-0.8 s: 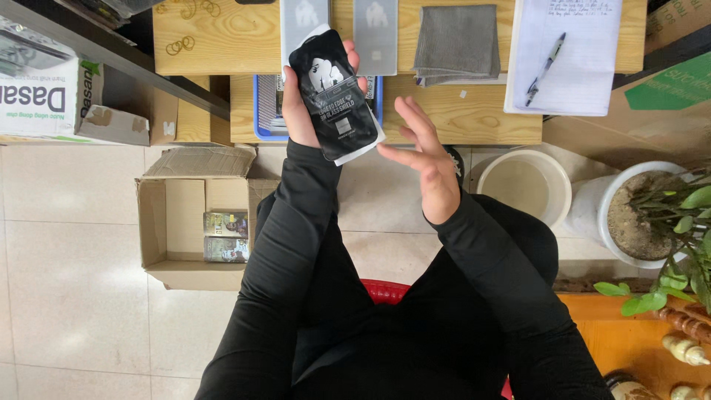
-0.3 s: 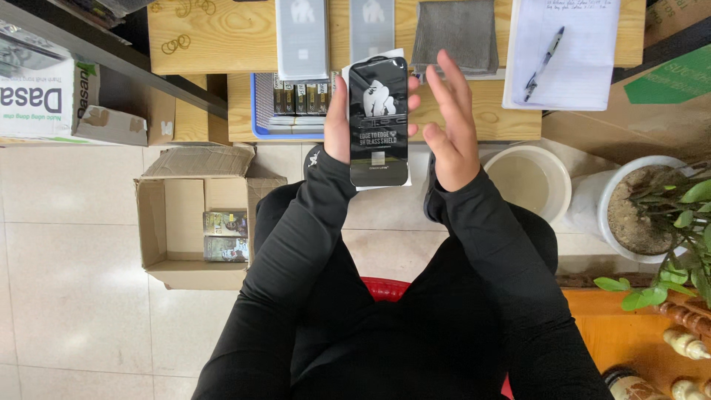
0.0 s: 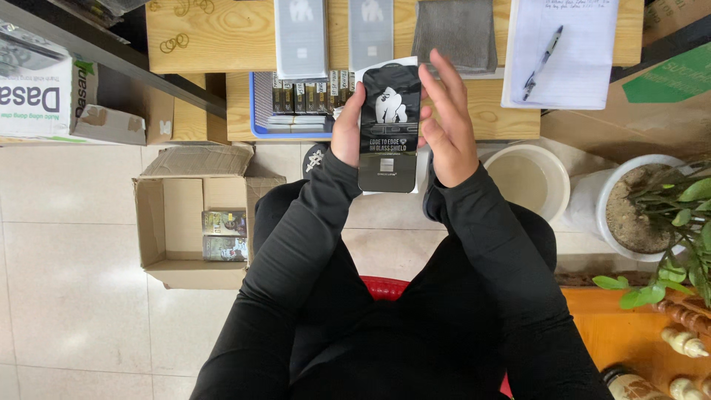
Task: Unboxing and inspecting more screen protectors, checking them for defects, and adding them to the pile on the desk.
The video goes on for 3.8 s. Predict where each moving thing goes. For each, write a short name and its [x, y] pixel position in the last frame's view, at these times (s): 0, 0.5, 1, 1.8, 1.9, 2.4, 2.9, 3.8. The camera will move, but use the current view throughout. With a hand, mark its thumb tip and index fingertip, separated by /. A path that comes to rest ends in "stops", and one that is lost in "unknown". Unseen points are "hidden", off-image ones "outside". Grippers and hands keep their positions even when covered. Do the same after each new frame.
black screen protector with white backing sheet: [389, 126] [368, 111] [337, 90] [345, 97] [341, 95] [342, 96] [354, 102] [388, 147]
left hand: [362, 88]/[389, 80] [337, 75]/[383, 66] [295, 67]/[343, 42] [295, 70]/[318, 46] [290, 69]/[314, 46] [290, 69]/[314, 46] [308, 67]/[325, 44] [415, 149]/[425, 94]
right hand: [426, 120]/[420, 71] [416, 143]/[393, 98] [415, 164]/[374, 137] [394, 180]/[374, 137] [401, 175]/[382, 129] [388, 183]/[375, 136] [379, 205]/[358, 156] [432, 150]/[404, 107]

